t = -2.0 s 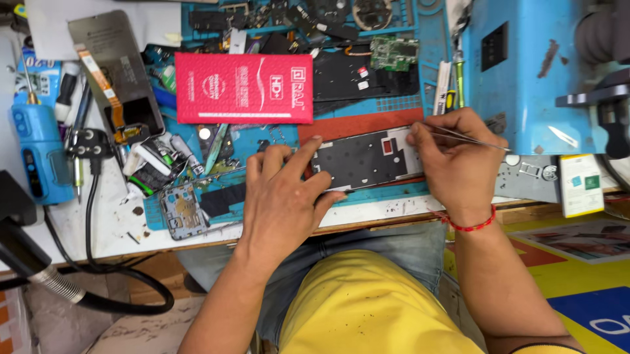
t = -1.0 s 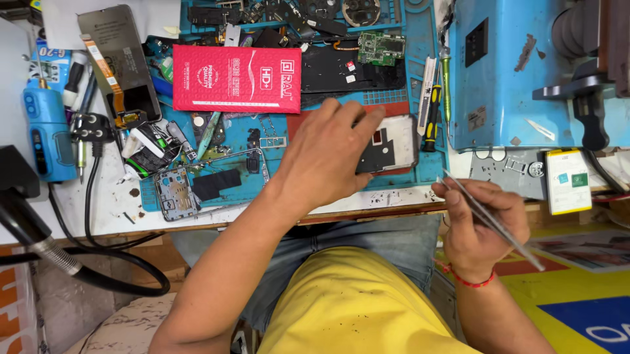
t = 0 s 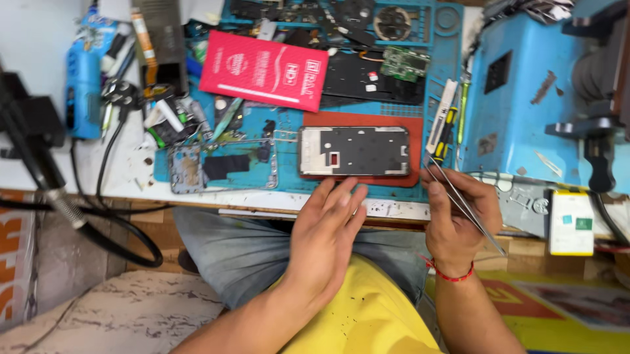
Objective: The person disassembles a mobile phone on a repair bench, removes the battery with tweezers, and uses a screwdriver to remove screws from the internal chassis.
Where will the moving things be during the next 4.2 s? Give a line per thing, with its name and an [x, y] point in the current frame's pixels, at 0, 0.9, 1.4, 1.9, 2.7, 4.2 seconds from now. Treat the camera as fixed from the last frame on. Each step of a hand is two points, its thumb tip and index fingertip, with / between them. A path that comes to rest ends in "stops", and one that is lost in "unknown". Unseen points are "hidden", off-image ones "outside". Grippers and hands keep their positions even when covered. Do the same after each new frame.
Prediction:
metal tweezers: [467, 206] [435, 180] [436, 179] [432, 176] [432, 171] [359, 151]
left hand: [343, 203]/[345, 180] [377, 182]/[371, 126] [378, 182]/[372, 126] [377, 184]/[372, 128] [378, 182]/[372, 126] [308, 182]/[310, 170]
right hand: [436, 185]/[450, 177] [410, 150]/[420, 152] [410, 149]/[421, 150] [410, 150]/[419, 149] [405, 140]/[414, 140] [321, 144]/[330, 142]

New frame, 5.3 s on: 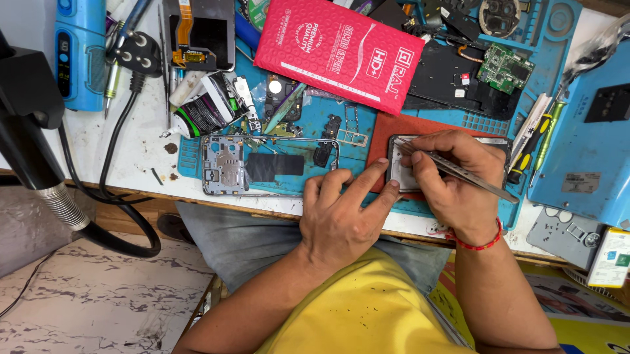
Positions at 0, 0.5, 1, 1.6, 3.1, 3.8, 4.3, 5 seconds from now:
black and silver phone chassis: [448, 164] [448, 165] [451, 164] [449, 167] [461, 159] [467, 161] stops
metal tweezers: [459, 172] [457, 171] [460, 168] [543, 181] [587, 199] [549, 252] [540, 229] [559, 239]
left hand: [388, 194]/[395, 184] [387, 195]/[396, 183] [387, 197]/[395, 184] [396, 198]/[398, 183] [431, 199]/[432, 143] [433, 203]/[439, 140] stops
right hand: [418, 153]/[418, 146] [415, 150]/[417, 146] [422, 146]/[428, 143] [497, 144]/[497, 146] [548, 141]/[557, 144] [520, 208]/[532, 206] [514, 188]/[525, 189] [524, 198]/[528, 198]

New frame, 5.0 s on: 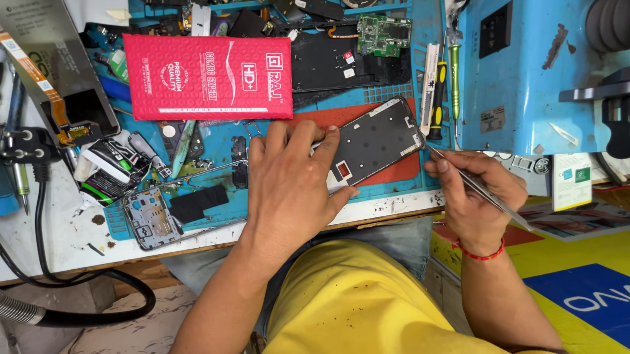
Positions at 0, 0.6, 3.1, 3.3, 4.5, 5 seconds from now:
black and silver phone chassis: [367, 147] [362, 149] [344, 148] [344, 148] [335, 132] [331, 141]
metal tweezers: [479, 189] [474, 203] [375, 65] stops
dark blue-handled brush tool: [15, 105] hidden hidden hidden [353, 128] [420, 70]
right hand: [442, 159]/[446, 157] [441, 167]/[452, 163] [355, 210]/[360, 202] [344, 244]/[348, 210] [298, 140]/[297, 134] [340, 93]/[341, 96]

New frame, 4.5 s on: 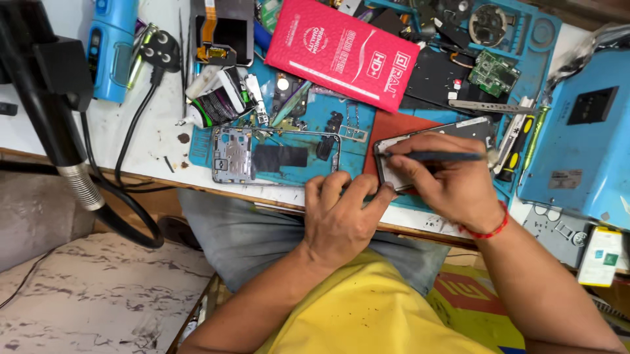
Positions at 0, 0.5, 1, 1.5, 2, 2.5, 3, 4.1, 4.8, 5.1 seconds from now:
black and silver phone chassis: [433, 154] [425, 160] [417, 176] [419, 175] [415, 172] [427, 168] [432, 174] [425, 175] [423, 175] [417, 178]
dark blue-handled brush tool: [438, 156] [521, 127] [436, 155] [444, 157] [464, 150] [527, 112] [534, 132] [520, 160] [529, 165] [519, 172]
left hand: [378, 199]/[389, 188] [383, 205]/[387, 193] [398, 214]/[389, 186] [395, 215]/[386, 182] [401, 219]/[392, 160] [413, 215]/[392, 157] [416, 216]/[396, 158] [412, 216]/[394, 159] [409, 217]/[395, 161] [401, 217]/[391, 162]
right hand: [398, 150]/[399, 145] [446, 123]/[445, 126] [408, 152]/[409, 155] [440, 145]/[439, 146] [450, 134]/[449, 138] [482, 133]/[482, 135] [479, 127]/[478, 127] [478, 146]/[479, 141] [482, 170]/[486, 170] [481, 175]/[481, 174]

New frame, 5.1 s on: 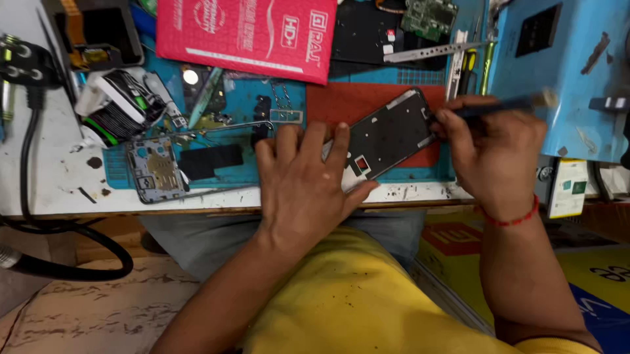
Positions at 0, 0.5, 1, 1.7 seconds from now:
black and silver phone chassis: [382, 140] [379, 139] [391, 136] [367, 132]
dark blue-handled brush tool: [492, 107] [498, 132] [521, 152] [461, 148]
left hand: [369, 187]/[343, 126] [370, 185]/[343, 123] [363, 194]/[354, 118] outside/[456, 290]
right hand: [449, 121]/[449, 120] [452, 127]/[452, 124] [472, 137]/[475, 132] [433, 172]/[458, 182]

